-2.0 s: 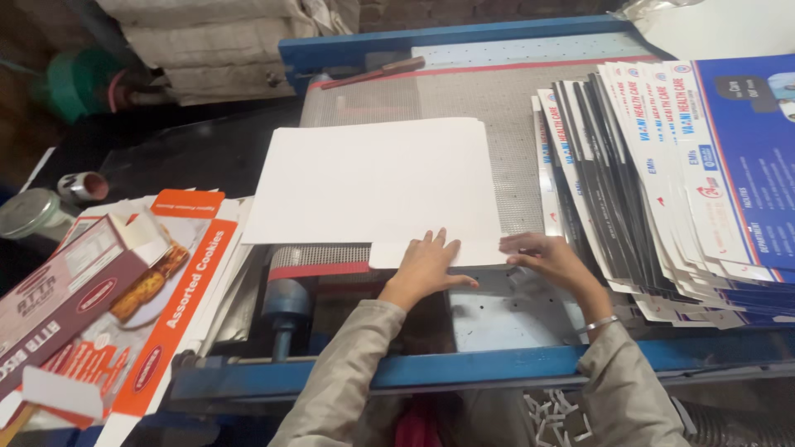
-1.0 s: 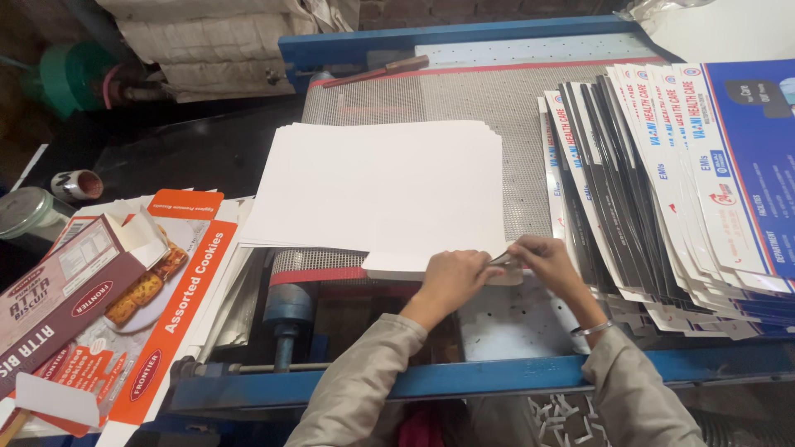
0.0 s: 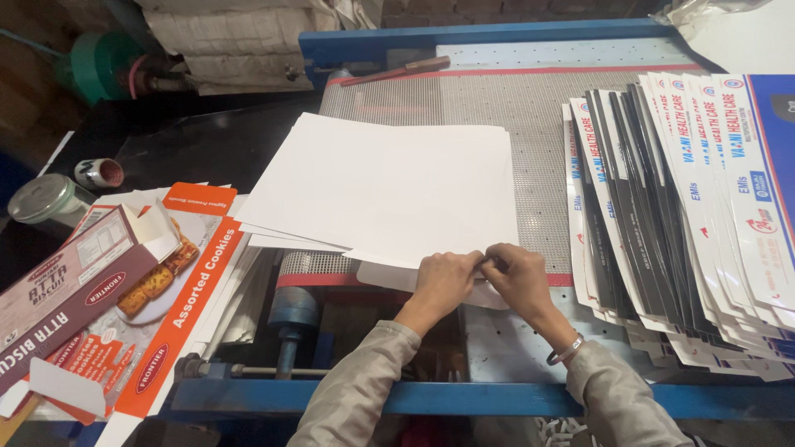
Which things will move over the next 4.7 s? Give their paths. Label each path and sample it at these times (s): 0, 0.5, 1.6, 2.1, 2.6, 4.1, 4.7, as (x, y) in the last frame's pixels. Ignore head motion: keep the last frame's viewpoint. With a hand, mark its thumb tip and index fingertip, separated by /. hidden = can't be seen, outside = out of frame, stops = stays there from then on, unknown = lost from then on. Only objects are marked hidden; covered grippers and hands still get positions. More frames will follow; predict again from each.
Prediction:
left hand: (477, 268)/(479, 261) (474, 261)/(478, 254) (480, 258)/(475, 256) (479, 257)/(472, 255) (468, 255)/(460, 250) (452, 238)/(447, 206) (460, 249)/(462, 230)
right hand: (487, 263)/(488, 255) (489, 254)/(490, 247) (684, 393)/(695, 385) (502, 274)/(497, 258) (486, 266)/(492, 261) (437, 218)/(450, 181) (442, 227)/(461, 188)

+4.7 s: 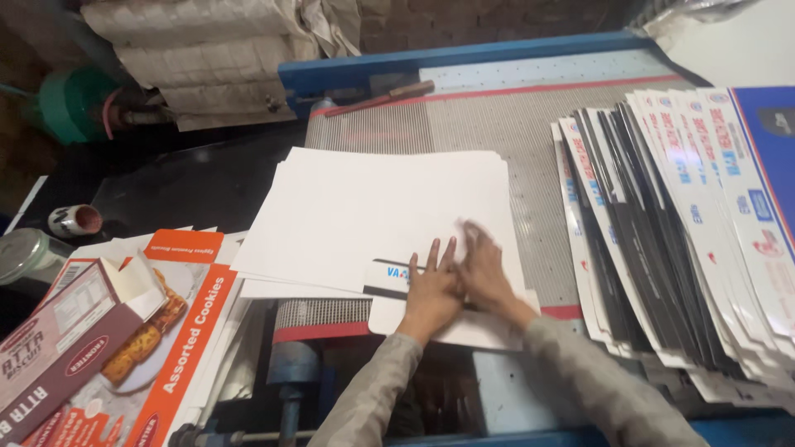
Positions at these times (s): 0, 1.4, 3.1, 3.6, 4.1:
white and blue printed card folder: (383, 223) (406, 234) (414, 241) (565, 226) (768, 205)
white and blue printed card folder: hidden (287, 283) (287, 283) (395, 238) (386, 239)
left hand: (468, 280)/(468, 259) (473, 313)/(453, 305) (432, 323)/(393, 271) (464, 361)/(458, 301) (456, 332)/(455, 297)
right hand: (447, 259)/(463, 217) (451, 308)/(468, 302) (547, 231)/(542, 222) unknown

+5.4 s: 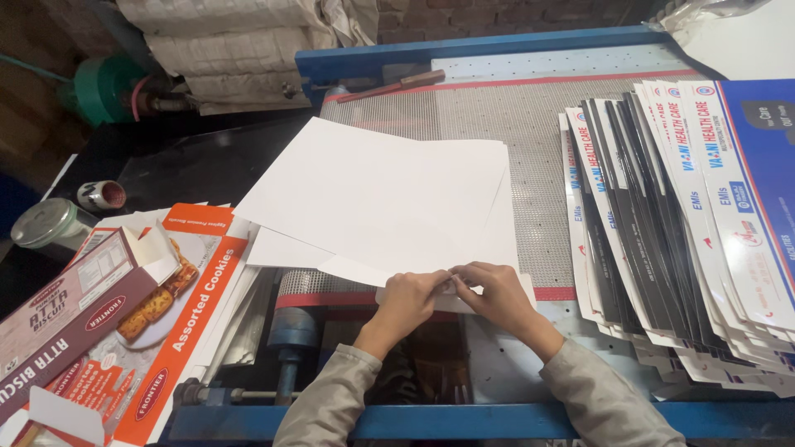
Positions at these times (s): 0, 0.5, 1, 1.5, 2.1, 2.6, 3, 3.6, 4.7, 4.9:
white and blue printed card folder: (385, 209) (377, 210) (373, 210) (372, 215) (351, 221) (347, 225) (361, 219) (381, 206) stops
left hand: (440, 284)/(449, 275) (444, 287)/(450, 281) (441, 280)/(446, 272) (444, 281)/(449, 274) (449, 282)/(446, 279) (443, 279)/(441, 277) (446, 276)/(438, 258) (437, 253)/(447, 234) stops
right hand: (455, 280)/(451, 271) (457, 279)/(458, 270) (450, 272)/(450, 265) (463, 271)/(469, 266) (606, 383)/(595, 363) (468, 296)/(466, 275) (477, 276)/(480, 274) (508, 275)/(510, 273) (497, 186)/(506, 189) (506, 230)/(511, 230)

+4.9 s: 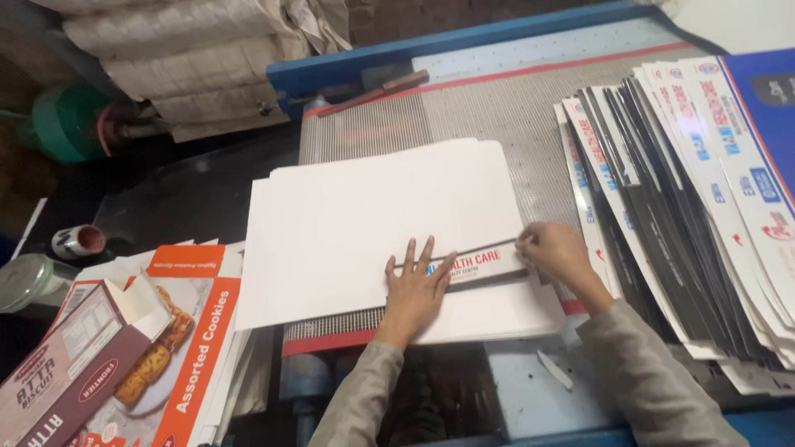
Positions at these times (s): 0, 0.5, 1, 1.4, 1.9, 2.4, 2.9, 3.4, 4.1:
left hand: (448, 279)/(455, 254) (450, 276)/(456, 252) (450, 278)/(456, 253) (455, 271)/(456, 247) (510, 295)/(493, 261) (513, 313)/(499, 276) (486, 344)/(476, 294) (458, 345)/(457, 284) (441, 345)/(445, 291)
right hand: (519, 245)/(524, 243) (516, 247)/(520, 242) (512, 246)/(530, 232) (520, 259)/(529, 233) (511, 246)/(530, 236) (514, 273)/(508, 264) (503, 327)/(484, 306) (477, 335)/(462, 311) (459, 316)/(460, 310)

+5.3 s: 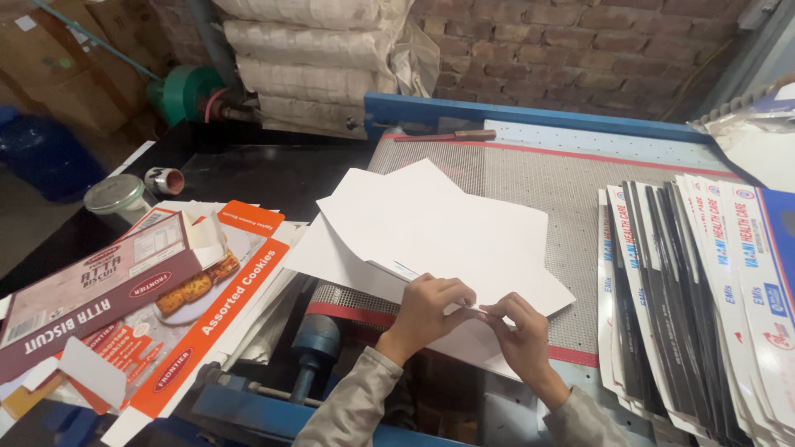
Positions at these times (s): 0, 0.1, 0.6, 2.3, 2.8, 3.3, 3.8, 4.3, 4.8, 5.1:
white and blue printed card folder: (435, 255) (434, 252) (440, 251) outside stops
white and blue printed card folder: (325, 255) (325, 255) (325, 255) (430, 260) (428, 254) (441, 252) stops
left hand: (479, 310)/(469, 302) (480, 310)/(471, 304) (481, 302)/(469, 308) (490, 398)/(499, 318) (483, 406)/(493, 335) (503, 378)/(495, 344) (505, 319)/(504, 311) (505, 331)/(511, 319) (504, 334)/(510, 325) (501, 327)/(508, 316)

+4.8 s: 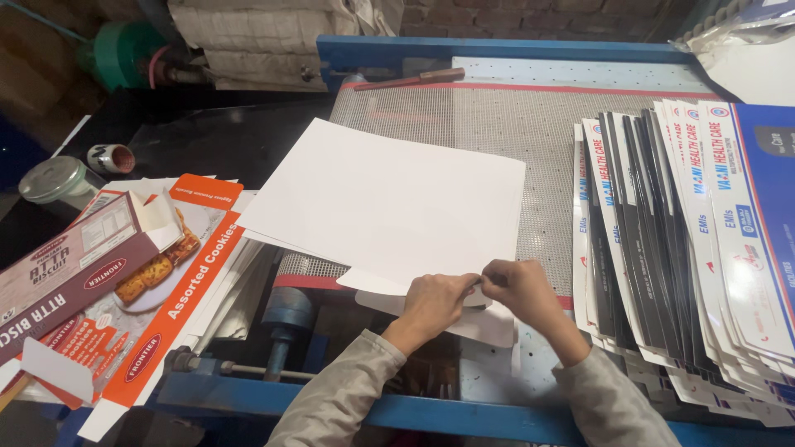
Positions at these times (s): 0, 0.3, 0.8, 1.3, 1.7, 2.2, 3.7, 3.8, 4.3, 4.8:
white and blue printed card folder: (391, 207) (393, 210) (391, 208) (386, 212) (366, 205) (357, 210) (367, 214) (369, 215) (375, 210) (383, 207)
white tape backing strip: (515, 360) (515, 360) (515, 360) (515, 360) (515, 360) (578, 386) hidden hidden hidden hidden
left hand: (473, 289)/(478, 279) (468, 283)/(476, 271) (466, 280)/(475, 267) (456, 263)/(459, 250) (451, 260)/(454, 248) (453, 269)/(458, 261) (462, 276)/(464, 270) (463, 279)/(464, 273) (461, 279)/(460, 264) (465, 287)/(482, 273)
right hand: (484, 282)/(485, 278) (486, 270)/(486, 261) (479, 270)/(479, 262) (540, 262)/(545, 256) outside (561, 389)/(576, 384) (479, 291)/(487, 277) (480, 291)/(490, 280) (478, 298)/(485, 293) (489, 297)/(495, 301)

